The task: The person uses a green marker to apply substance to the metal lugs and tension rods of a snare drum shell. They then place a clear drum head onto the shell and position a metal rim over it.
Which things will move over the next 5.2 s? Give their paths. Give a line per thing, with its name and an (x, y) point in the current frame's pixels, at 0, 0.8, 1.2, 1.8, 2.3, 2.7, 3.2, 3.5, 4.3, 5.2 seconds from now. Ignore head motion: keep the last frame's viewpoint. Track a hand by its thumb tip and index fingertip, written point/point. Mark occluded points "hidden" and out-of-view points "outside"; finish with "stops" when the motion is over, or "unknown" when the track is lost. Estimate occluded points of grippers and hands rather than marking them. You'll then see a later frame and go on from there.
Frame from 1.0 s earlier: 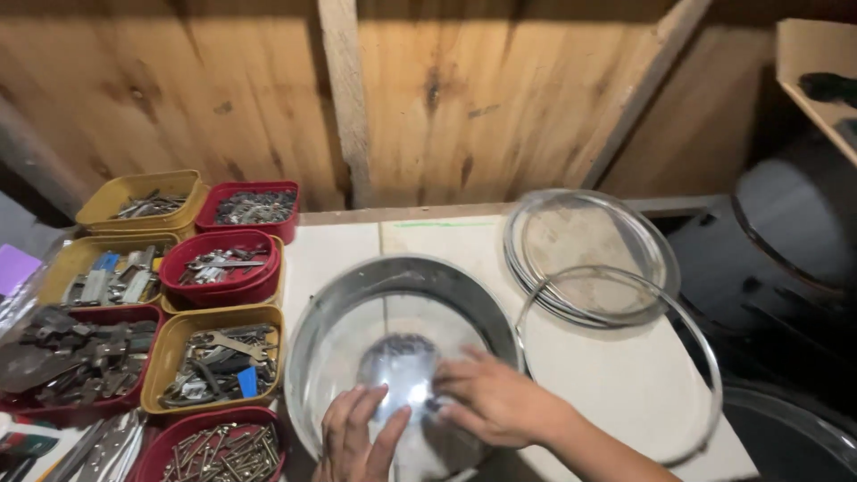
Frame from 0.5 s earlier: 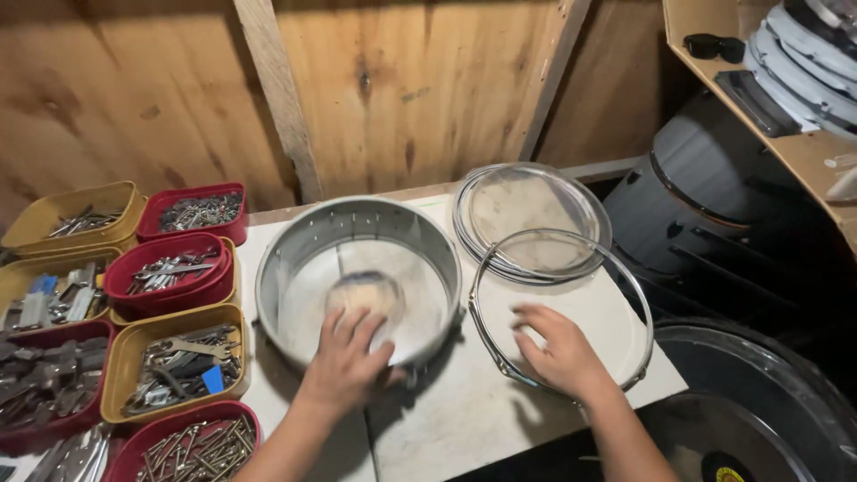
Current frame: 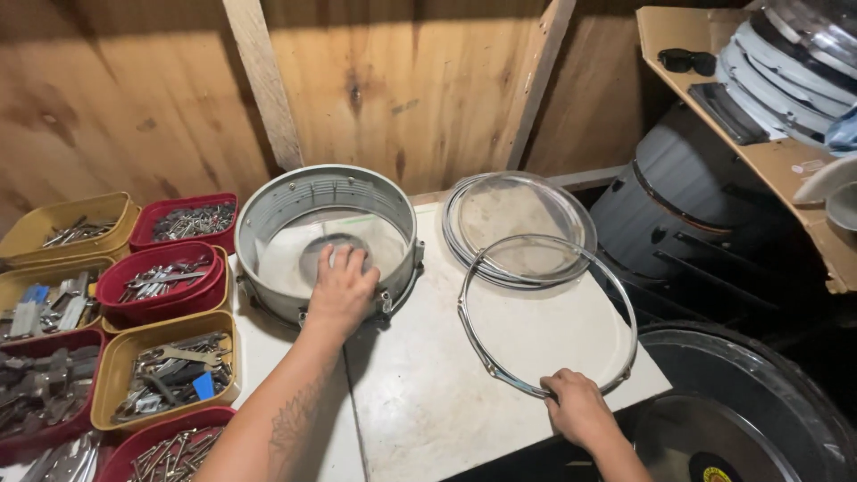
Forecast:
chrome drum rim with lug tabs: (549, 316) (477, 240) (493, 342) (464, 390) stops
clear drum head: (524, 225) (524, 225) (524, 225) (524, 225) (524, 225) (522, 223) (518, 219) (523, 202) (459, 193) (320, 230)
left hand: (366, 282)/(369, 276) (385, 396)/(376, 380) (311, 480)/(311, 457) (427, 397)/(419, 381) (452, 447)/(421, 384) (445, 443)/(419, 390) (445, 441)/(419, 386) (446, 444)/(421, 384) (447, 414)/(424, 372) (355, 385)/(316, 351)
right hand: (548, 399)/(542, 385) (490, 356)/(473, 344) (497, 454)/(483, 437) outside (554, 315)/(556, 306) (556, 261)/(559, 273) (549, 256)/(549, 263) (544, 226)/(544, 220) (524, 273)/(531, 261) (430, 263)/(431, 265)

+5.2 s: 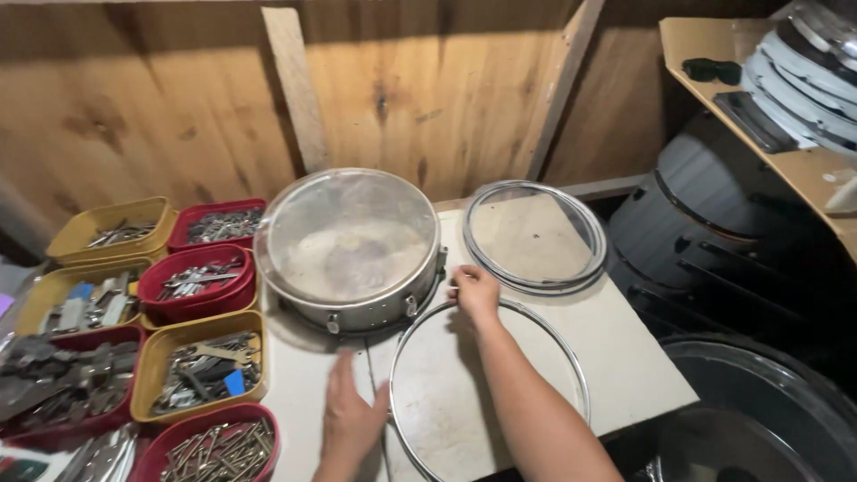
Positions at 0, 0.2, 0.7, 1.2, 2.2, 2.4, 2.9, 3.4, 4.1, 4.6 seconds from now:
chrome drum rim with lug tabs: (490, 398) (490, 398) (490, 398) (486, 391) (486, 396) (482, 398) (480, 405) (421, 393) (354, 224) (358, 231)
plain silver metal hoop: (534, 237) (534, 237) (536, 235) (536, 241) (550, 248) (551, 250) (558, 246) (548, 274) (560, 279) (565, 280)
left hand: (384, 384)/(347, 350) (367, 338)/(307, 311) (380, 342)/(356, 315) (402, 407)/(384, 407) (404, 419)/(381, 416) (394, 420)/(380, 428) (387, 406)/(374, 402) (316, 389)/(298, 381) (257, 255)/(252, 264) (289, 259)/(276, 279)
right hand: (455, 267)/(455, 269) (528, 274)/(530, 271) (558, 299)/(539, 280) (544, 300)/(541, 291) (549, 300)/(545, 285) (543, 295)/(551, 293) (555, 269)/(567, 273) (543, 339)/(542, 325) (539, 328)/(559, 331) (550, 329)/(573, 337)

